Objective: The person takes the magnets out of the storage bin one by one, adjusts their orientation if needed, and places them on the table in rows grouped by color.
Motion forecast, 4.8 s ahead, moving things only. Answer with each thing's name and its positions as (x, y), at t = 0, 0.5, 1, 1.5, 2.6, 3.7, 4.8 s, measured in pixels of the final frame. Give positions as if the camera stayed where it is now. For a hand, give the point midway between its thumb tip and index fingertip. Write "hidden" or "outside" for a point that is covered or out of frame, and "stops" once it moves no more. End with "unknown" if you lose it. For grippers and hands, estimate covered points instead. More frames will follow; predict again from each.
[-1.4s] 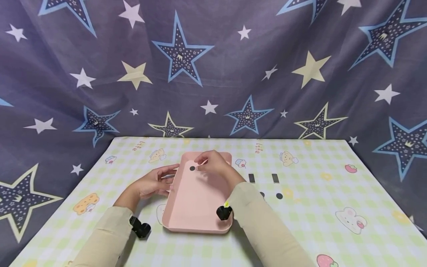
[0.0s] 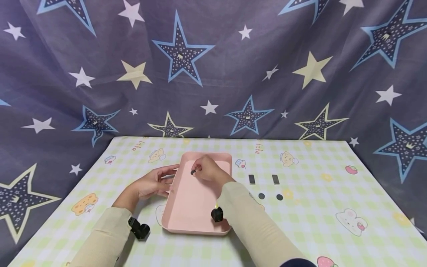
round black magnet: (193, 172) (193, 169) (196, 163) (202, 164) (219, 172) (245, 178) (278, 182)
right hand: (190, 172) (189, 170) (191, 165) (197, 164) (213, 171) (240, 178) (272, 183)

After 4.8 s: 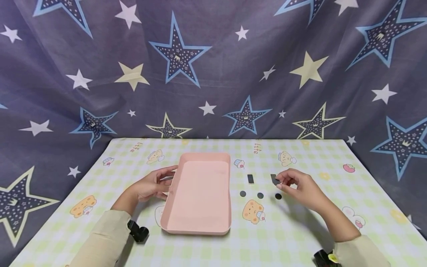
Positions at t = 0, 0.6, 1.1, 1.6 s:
round black magnet: (276, 182) (292, 187) (293, 195) (293, 195)
right hand: (270, 182) (286, 187) (287, 195) (287, 196)

